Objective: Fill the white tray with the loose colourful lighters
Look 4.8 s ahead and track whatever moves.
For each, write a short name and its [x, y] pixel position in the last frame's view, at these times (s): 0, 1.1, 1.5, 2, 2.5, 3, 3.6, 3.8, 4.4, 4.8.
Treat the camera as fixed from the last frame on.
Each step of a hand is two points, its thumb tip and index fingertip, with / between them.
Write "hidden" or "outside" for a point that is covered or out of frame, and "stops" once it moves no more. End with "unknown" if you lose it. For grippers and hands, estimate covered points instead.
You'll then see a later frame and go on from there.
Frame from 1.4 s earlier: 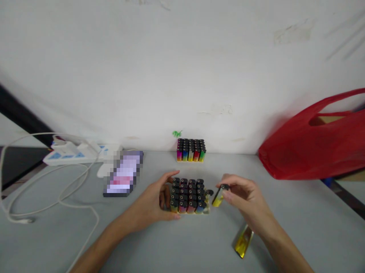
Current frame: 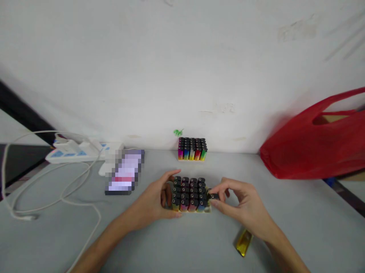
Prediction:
yellow lighter with black top: [245, 242] [245, 242] [234, 224] [223, 172] [227, 177] [225, 182] [225, 183] [223, 183] [223, 180] [221, 177]
left hand: [183, 218]/[181, 172] [183, 217]/[181, 172] [183, 218]/[181, 172] [182, 218]/[181, 173] [183, 219]/[181, 172] [177, 219]/[179, 169] [173, 210]/[189, 191] [176, 215]/[195, 199] [176, 217]/[194, 200] [177, 214]/[193, 192]
right hand: [210, 201]/[209, 196] [246, 211]/[263, 230] [231, 227]/[240, 240] [222, 160]/[215, 175] [227, 164]/[228, 188] [224, 168]/[231, 195] [225, 168]/[230, 196] [225, 169]/[230, 197] [221, 172]/[227, 192] [221, 168]/[226, 192]

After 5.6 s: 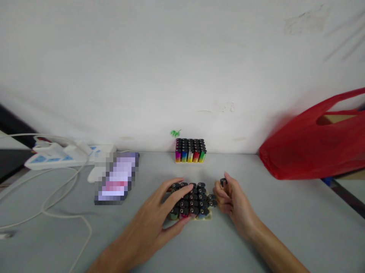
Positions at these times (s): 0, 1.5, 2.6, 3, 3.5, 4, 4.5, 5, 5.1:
yellow lighter with black top: [224, 185] [224, 184] [228, 188] [220, 209] [214, 215] [213, 213] [213, 214] hidden hidden
left hand: [184, 213]/[193, 187] [184, 216]/[192, 186] [182, 219]/[180, 178] [181, 224]/[182, 180] [180, 221]/[183, 182] stops
right hand: [221, 172]/[226, 197] [222, 172]/[225, 196] [223, 176]/[217, 182] [221, 208]/[216, 202] [214, 224]/[210, 214] [211, 220]/[209, 210] [220, 187]/[215, 185] [201, 231]/[196, 177] [201, 226]/[197, 176]

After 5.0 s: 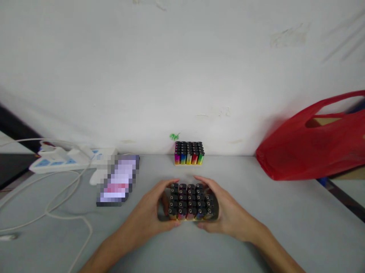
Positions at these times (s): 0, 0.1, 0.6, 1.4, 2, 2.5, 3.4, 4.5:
white tray nearly full of colourful lighters: [190, 202] [191, 201] [195, 195] [207, 186] [228, 172] [225, 167] [211, 164] [203, 164]
full tray of colourful lighters: [189, 153] [189, 153] [189, 153] [189, 153] [188, 153] [181, 158] [176, 158] [184, 161]
left hand: [178, 220]/[180, 182] [179, 220]/[181, 183] [178, 208]/[176, 179] [175, 188]/[182, 178] [198, 175]/[204, 162] [184, 185]/[191, 177] [180, 176]/[163, 147] [182, 181]/[176, 151]
right hand: [200, 231]/[195, 178] [200, 226]/[195, 178] [203, 215]/[199, 177] [217, 206]/[211, 167] [231, 190]/[229, 161] [225, 183]/[229, 158] [214, 185]/[221, 158] [208, 181]/[212, 162]

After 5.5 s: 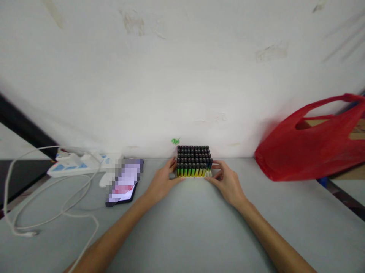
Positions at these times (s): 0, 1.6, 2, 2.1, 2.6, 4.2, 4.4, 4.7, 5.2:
right hand: [206, 177]/[210, 164] [211, 181]/[210, 156] [215, 176]/[209, 154] [210, 175]/[208, 155] [201, 177]/[208, 155] [207, 179]/[212, 157] [208, 178]/[213, 164] [208, 179]/[212, 178] [207, 178]/[207, 180]

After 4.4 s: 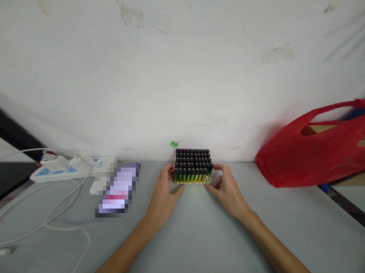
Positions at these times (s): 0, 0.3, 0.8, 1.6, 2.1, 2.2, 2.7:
white tray nearly full of colourful lighters: [202, 166] [203, 166] [203, 166] [203, 167] [203, 165] [203, 167] [207, 177]
left hand: [183, 184]/[175, 164] [182, 183]/[175, 164] [182, 182]/[175, 170] [180, 190]/[183, 192] stops
right hand: [208, 183]/[213, 168] [208, 184]/[212, 183] [207, 184]/[207, 185] [208, 185]/[206, 186] [207, 183]/[206, 186] [207, 184]/[206, 186] [213, 200]/[218, 209]

